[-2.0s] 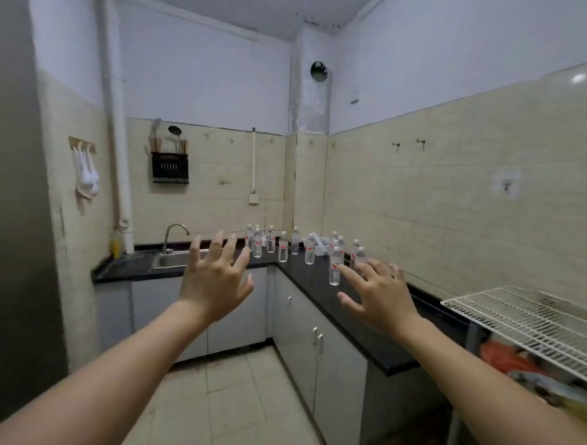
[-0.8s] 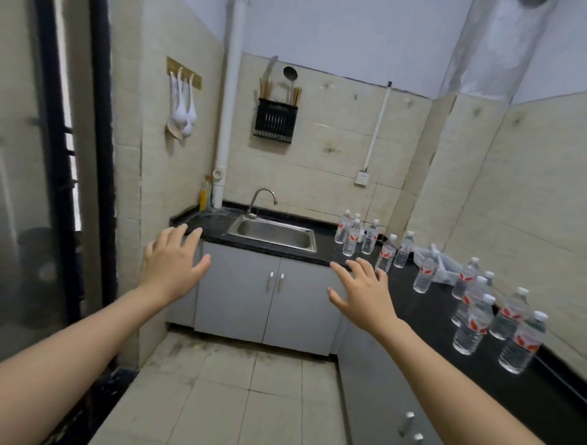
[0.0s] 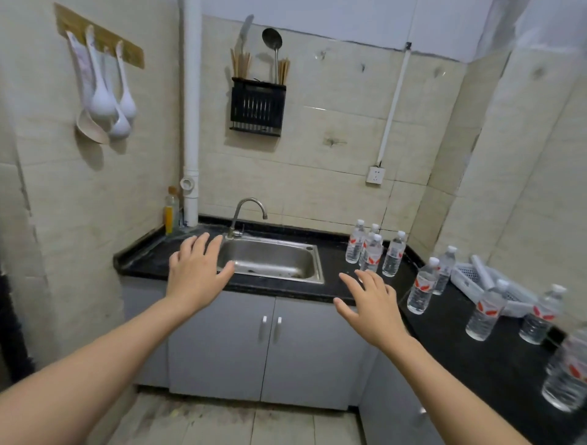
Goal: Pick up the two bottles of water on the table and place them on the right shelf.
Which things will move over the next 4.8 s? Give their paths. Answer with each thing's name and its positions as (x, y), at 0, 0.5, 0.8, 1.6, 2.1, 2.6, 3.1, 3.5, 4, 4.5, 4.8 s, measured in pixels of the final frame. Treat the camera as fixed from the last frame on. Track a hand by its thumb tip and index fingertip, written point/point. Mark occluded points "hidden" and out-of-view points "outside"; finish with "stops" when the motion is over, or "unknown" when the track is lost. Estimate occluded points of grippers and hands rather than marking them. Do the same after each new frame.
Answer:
clear water bottle with red label: (371, 256) (371, 256) (371, 256) (371, 256) (371, 260) (369, 260) (376, 261) (405, 286) (432, 339) outside outside
clear water bottle with red label: (422, 286) (422, 286) (422, 286) (422, 286) (426, 286) (420, 282) (400, 282) (425, 302) (442, 378) outside outside
left hand: (229, 259)/(217, 233) (272, 247)/(263, 232) (297, 235)/(291, 226) (374, 259)/(360, 248) (385, 252)/(370, 239) (380, 252)/(374, 244) (382, 258)/(378, 247) (412, 281)/(417, 268) (437, 334)/(456, 319) outside outside
right hand: (337, 296)/(341, 270) (337, 277)/(342, 262) (351, 269)/(359, 259) (408, 285)/(433, 284) (418, 271)/(444, 270) (410, 270)/(427, 264) (391, 275)/(401, 268) (420, 293)/(439, 281) (443, 360)/(478, 361) outside outside

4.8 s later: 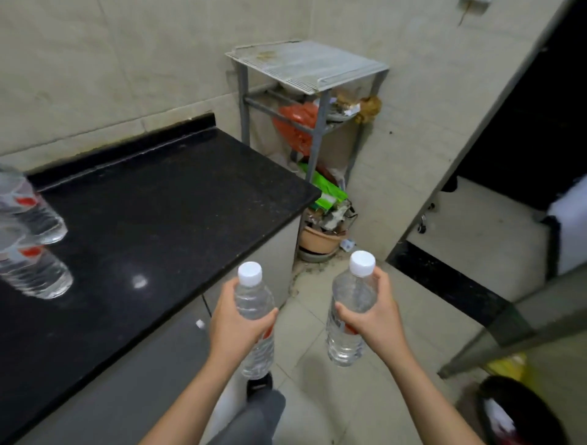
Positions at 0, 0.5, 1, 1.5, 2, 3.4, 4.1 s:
clear water bottle with red label: (255, 321) (315, 190) (367, 148) (413, 68) (397, 4) outside outside
clear water bottle with red label: (351, 309) (388, 196) (427, 159) (444, 73) (412, 11) (321, 6) outside
left hand: (276, 313)/(250, 282) (329, 181)/(308, 162) (380, 140)/(363, 123) (414, 71)/(405, 52) (392, 4)/outside outside (284, 28)/(261, 18)
right hand: (333, 306)/(361, 267) (376, 192)/(400, 166) (417, 155)/(441, 134) (430, 79)/(452, 49) (402, 7)/outside (313, 3)/outside (307, 32)/(304, 9)

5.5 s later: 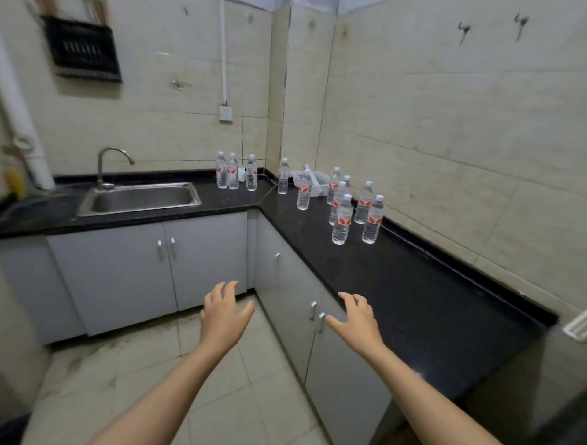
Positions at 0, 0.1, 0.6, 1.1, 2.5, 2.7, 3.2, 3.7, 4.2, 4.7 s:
clear water bottle with red label: (233, 172) (233, 172) (233, 172) (233, 172) (233, 172) (233, 172) (234, 169) (240, 177) (240, 179) (241, 183)
clear water bottle with red label: (251, 172) (251, 172) (251, 172) (251, 172) (251, 172) (251, 172) (251, 173) (251, 173) (259, 178) (272, 187)
left hand: (249, 299)/(234, 280) (250, 291)/(236, 274) (251, 231)/(240, 220) (207, 214)/(195, 209) (230, 189)/(223, 188) (226, 189)/(220, 189) (236, 164)/(231, 160) (242, 171)/(237, 166) (245, 174)/(244, 168) (244, 175)/(241, 169)
right hand: (327, 315)/(339, 292) (323, 307)/(335, 286) (309, 245)/(317, 235) (258, 216)/(263, 209) (251, 187)/(256, 186) (249, 188)/(254, 187) (246, 165)/(257, 162) (244, 169)/(252, 164) (254, 171)/(265, 170) (269, 180)/(279, 178)

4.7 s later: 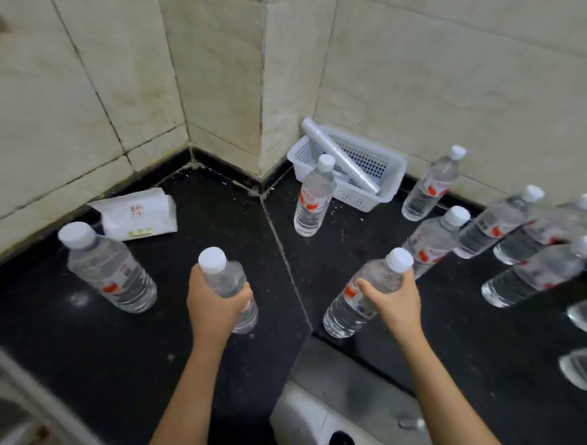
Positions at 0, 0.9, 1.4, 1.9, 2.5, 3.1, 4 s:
clear water bottle with red label: (229, 292) outside outside outside hidden hidden hidden
clear water bottle with red label: (365, 295) outside outside outside hidden hidden hidden
left hand: (246, 285)/(218, 264) outside outside outside unknown
right hand: (355, 282)/(381, 262) outside outside unknown

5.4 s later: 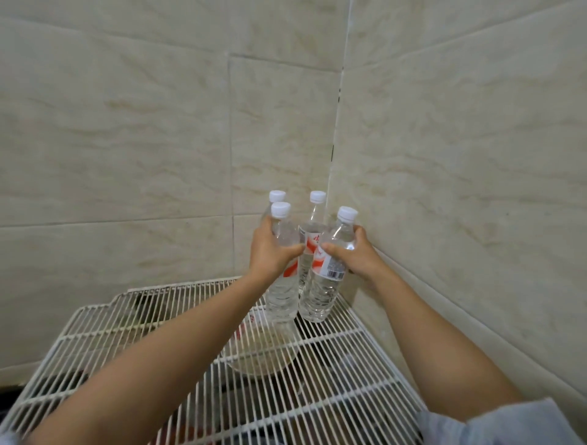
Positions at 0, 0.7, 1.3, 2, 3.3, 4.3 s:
clear water bottle with red label: (328, 266) (321, 265) (322, 267) (304, 286) stops
left hand: (306, 246)/(281, 214) (253, 253)/(227, 235) (169, 315)/(127, 299) unknown
right hand: (320, 244)/(339, 226) (309, 246)/(318, 222) (318, 248)/(344, 221) outside unknown

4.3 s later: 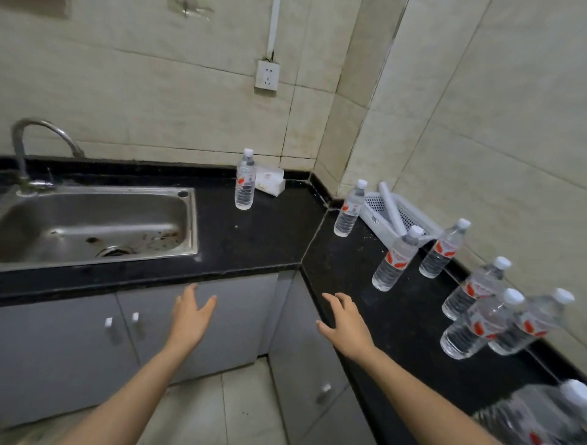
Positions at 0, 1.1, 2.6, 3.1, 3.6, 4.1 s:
clear water bottle with red label: (349, 209) (349, 209) (349, 217) (347, 246) (424, 389) outside
clear water bottle with red label: (396, 260) (396, 256) (388, 266) (389, 321) outside outside
left hand: (213, 298)/(196, 286) (321, 241)/(309, 230) (355, 222)/(350, 208) (356, 255)/(353, 236) (427, 416)/(447, 384) outside
right hand: (315, 318)/(324, 289) (384, 250)/(410, 244) (377, 259)/(400, 257) (378, 304)/(409, 313) outside unknown

